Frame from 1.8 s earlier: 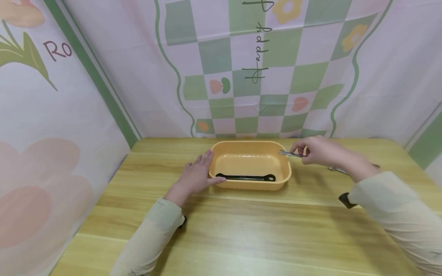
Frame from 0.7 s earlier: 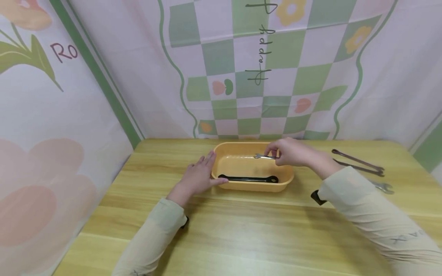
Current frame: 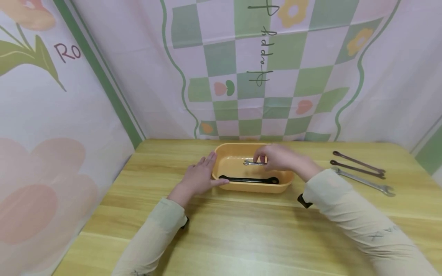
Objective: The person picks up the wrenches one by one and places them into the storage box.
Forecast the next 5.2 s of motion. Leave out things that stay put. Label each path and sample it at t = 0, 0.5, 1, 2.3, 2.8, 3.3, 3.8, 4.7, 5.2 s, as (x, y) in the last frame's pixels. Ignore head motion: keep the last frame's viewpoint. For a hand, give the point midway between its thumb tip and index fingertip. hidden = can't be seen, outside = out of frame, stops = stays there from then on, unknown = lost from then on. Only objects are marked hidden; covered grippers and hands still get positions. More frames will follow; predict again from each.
small silver wrench: (264, 163) (259, 167) (256, 171) (249, 175) stops
right hand: (269, 165) (263, 169) (261, 173) (253, 176) (251, 174) (252, 173) (252, 174) (254, 166) (261, 164)

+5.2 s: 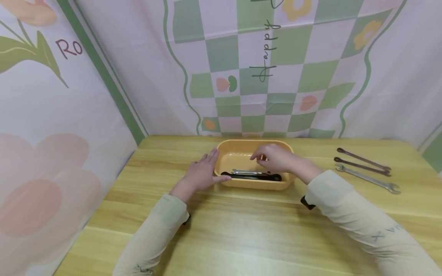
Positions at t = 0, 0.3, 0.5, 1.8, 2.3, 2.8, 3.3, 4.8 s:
right hand: (264, 161) (270, 160) (273, 160) (313, 153) (326, 156) (338, 161) (349, 166) (368, 175)

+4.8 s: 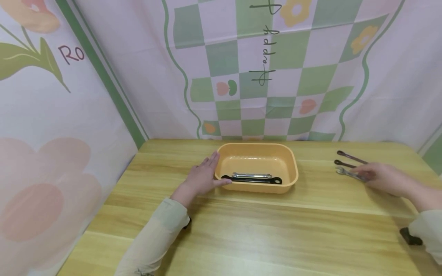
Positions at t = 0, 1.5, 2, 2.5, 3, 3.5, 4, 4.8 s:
large silver open-end wrench: (366, 180) (366, 180) (366, 180) (366, 179) (365, 178) (364, 177) (360, 174) (350, 167)
right hand: (369, 177) (367, 179) (367, 179) (367, 178) (366, 177) (365, 177) (362, 174) (353, 169)

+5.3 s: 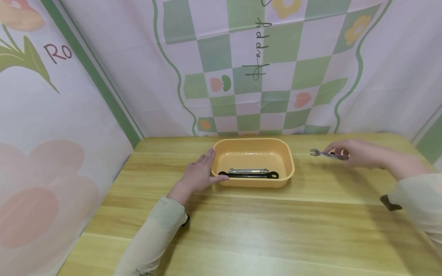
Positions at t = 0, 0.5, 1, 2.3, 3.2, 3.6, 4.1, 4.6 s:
large silver open-end wrench: (340, 157) (332, 155) (324, 151) (292, 152) (272, 155) (266, 156) (258, 158) (255, 160)
right hand: (342, 159) (334, 157) (326, 153) (295, 155) (276, 158) (271, 158) (265, 159) (258, 163)

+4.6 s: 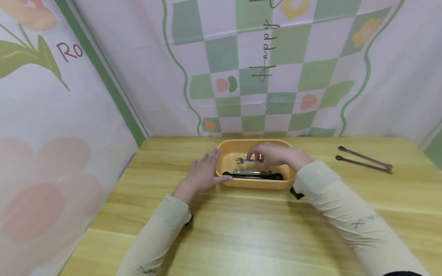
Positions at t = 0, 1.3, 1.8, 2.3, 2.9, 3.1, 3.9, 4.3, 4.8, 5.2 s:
large silver open-end wrench: (260, 161) (254, 165) (253, 166) (252, 167) (250, 167) stops
right hand: (263, 164) (259, 168) (257, 168) (256, 168) (254, 168) (253, 168) (253, 169) (253, 167) (252, 165) (254, 163)

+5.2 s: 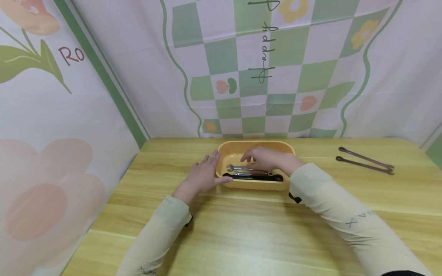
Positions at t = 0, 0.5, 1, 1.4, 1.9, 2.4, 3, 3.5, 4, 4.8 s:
right hand: (254, 164) (261, 162) (271, 156) (280, 152) (295, 148) (310, 145) (328, 145) (340, 146) (353, 152) (365, 159)

